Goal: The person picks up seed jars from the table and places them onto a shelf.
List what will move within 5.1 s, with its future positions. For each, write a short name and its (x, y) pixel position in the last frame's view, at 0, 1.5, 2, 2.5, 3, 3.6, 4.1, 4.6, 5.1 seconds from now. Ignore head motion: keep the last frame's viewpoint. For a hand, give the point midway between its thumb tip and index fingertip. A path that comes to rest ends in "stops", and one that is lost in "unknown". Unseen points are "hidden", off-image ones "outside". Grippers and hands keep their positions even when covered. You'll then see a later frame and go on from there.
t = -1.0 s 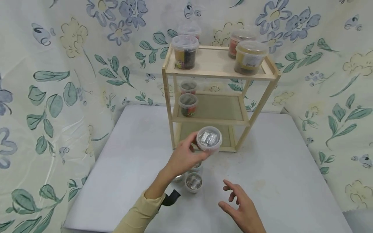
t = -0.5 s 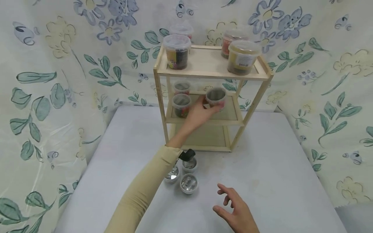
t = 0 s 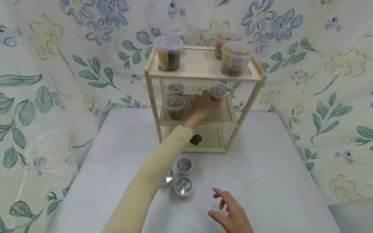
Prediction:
small seed jar with purple label: (184, 187) (184, 187) (184, 187) (184, 187) (184, 186) (186, 188) (202, 182) (205, 179) (204, 180)
left hand: (207, 100) (187, 139) (174, 168) (171, 187) (168, 194) (169, 193) (174, 190) (174, 188) (178, 184)
right hand: (200, 197) (191, 199) (191, 198) (185, 190) (177, 189) (180, 190) (193, 184) stops

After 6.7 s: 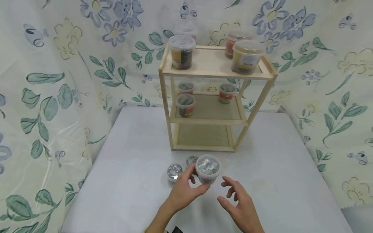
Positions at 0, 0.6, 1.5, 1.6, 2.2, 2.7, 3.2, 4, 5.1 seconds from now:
small seed jar with purple label: (207, 170) (212, 142) (228, 108) (227, 108) (229, 107) stops
small seed jar with green label: (192, 162) (192, 162) (192, 162) (192, 162) (192, 162) (192, 162) (192, 162) (192, 162) (197, 167)
left hand: (198, 174) (203, 147) (215, 115) (215, 114) (216, 114) (189, 138) (176, 174) (174, 187) (173, 188)
right hand: (210, 185) (215, 193) (213, 199) (212, 198) (208, 197) (210, 194) (205, 183) (189, 167) (190, 168)

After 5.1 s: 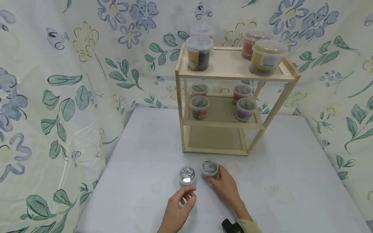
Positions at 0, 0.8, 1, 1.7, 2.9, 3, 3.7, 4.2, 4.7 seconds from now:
small seed jar with green label: (210, 170) (234, 176) (237, 176) (224, 187) (216, 189) (215, 184) (208, 139) (203, 130) (201, 129)
left hand: (187, 191) (194, 187) (195, 184) (203, 184) (207, 187) (204, 182) (196, 138) (192, 133) (191, 131)
right hand: (202, 171) (224, 178) (227, 178) (215, 190) (218, 193) (219, 193) (223, 199) stops

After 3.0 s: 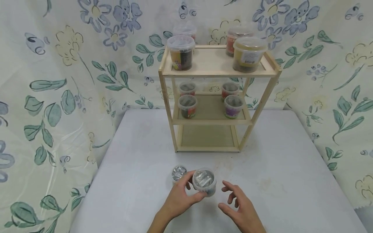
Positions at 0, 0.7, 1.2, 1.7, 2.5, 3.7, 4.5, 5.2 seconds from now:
small seed jar with green label: (204, 182) (199, 137) (195, 129) (193, 128) stops
left hand: (194, 180) (187, 137) (183, 133) (183, 130) (185, 139) (181, 193) (177, 194) (176, 194)
right hand: (210, 190) (214, 196) (216, 197) (216, 198) (210, 197) (198, 187) (180, 178) (174, 178)

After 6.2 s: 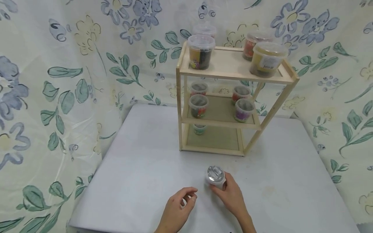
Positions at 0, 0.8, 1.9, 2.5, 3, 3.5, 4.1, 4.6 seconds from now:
small seed jar with pink-purple label: (216, 177) (226, 180) (215, 194) (213, 195) (206, 189) (203, 185) (200, 153) (202, 142)
left hand: (187, 192) (189, 191) (201, 195) (201, 195) (195, 190) (192, 184) (190, 153) (191, 142)
right hand: (205, 179) (215, 182) (203, 196) (203, 198) (210, 195) (212, 200) (214, 203) (214, 205)

